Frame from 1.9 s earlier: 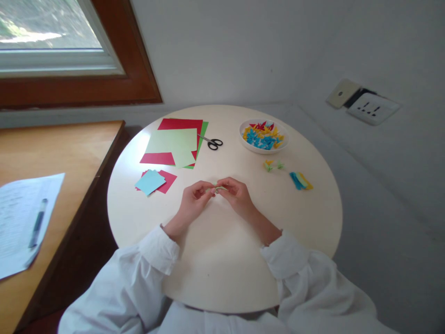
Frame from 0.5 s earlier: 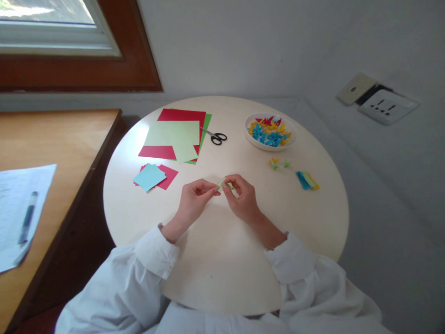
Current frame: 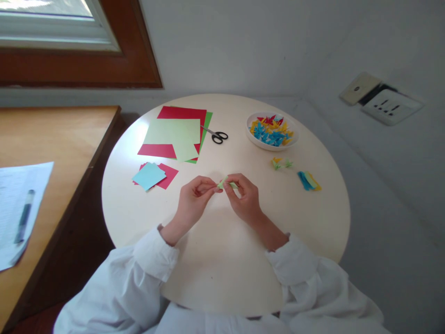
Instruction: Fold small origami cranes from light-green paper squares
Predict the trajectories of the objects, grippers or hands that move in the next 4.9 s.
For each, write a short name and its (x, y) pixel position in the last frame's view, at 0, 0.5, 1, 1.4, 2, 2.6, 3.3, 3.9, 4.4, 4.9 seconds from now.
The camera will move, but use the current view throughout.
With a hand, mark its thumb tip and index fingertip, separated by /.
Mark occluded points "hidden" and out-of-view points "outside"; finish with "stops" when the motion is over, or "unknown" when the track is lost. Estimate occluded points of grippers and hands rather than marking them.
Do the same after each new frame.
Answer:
light-green origami crane: (224, 184) (225, 183) (224, 183) (225, 182) (223, 183) (224, 184) (216, 182) (213, 183) (211, 185) (207, 186)
left hand: (222, 187)/(214, 186) (223, 187)/(221, 188) (221, 186)/(219, 189) (223, 186)/(221, 188) (222, 186)/(222, 189) (221, 186)/(220, 190) (220, 185)/(217, 188) (217, 187)/(214, 175) (215, 188)/(215, 187) (216, 184)/(212, 186)

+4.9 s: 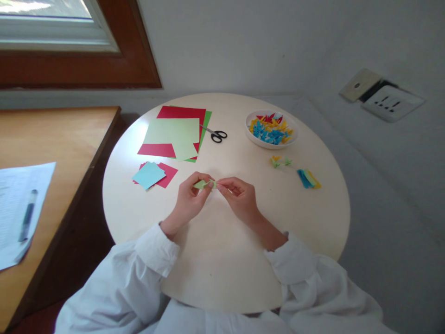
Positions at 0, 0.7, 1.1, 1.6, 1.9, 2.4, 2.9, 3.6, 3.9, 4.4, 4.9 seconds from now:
right hand: (217, 186)/(216, 187) (216, 186)/(217, 186) (217, 186)/(219, 187) (217, 185)/(219, 187) (220, 184)/(219, 186) (220, 184)/(219, 186) (219, 184)/(219, 185) (219, 181)/(222, 178) stops

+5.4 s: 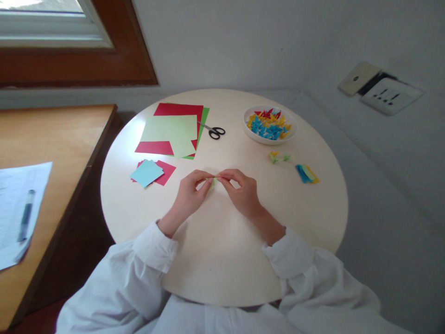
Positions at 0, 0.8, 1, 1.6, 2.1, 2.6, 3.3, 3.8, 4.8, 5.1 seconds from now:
right hand: (219, 178)/(218, 177) (222, 174)/(219, 169) (221, 175)/(220, 167) (219, 176)/(219, 167) (218, 177)/(218, 178) (215, 180)/(218, 182) (217, 180)/(214, 176) (214, 189)/(218, 176) (218, 185)/(218, 180) (221, 185)/(221, 180)

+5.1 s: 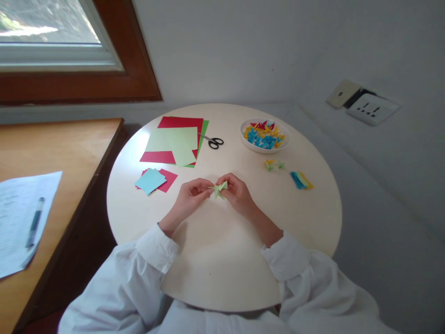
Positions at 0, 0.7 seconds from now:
right hand: (220, 191)/(220, 186) (212, 195)/(221, 196)

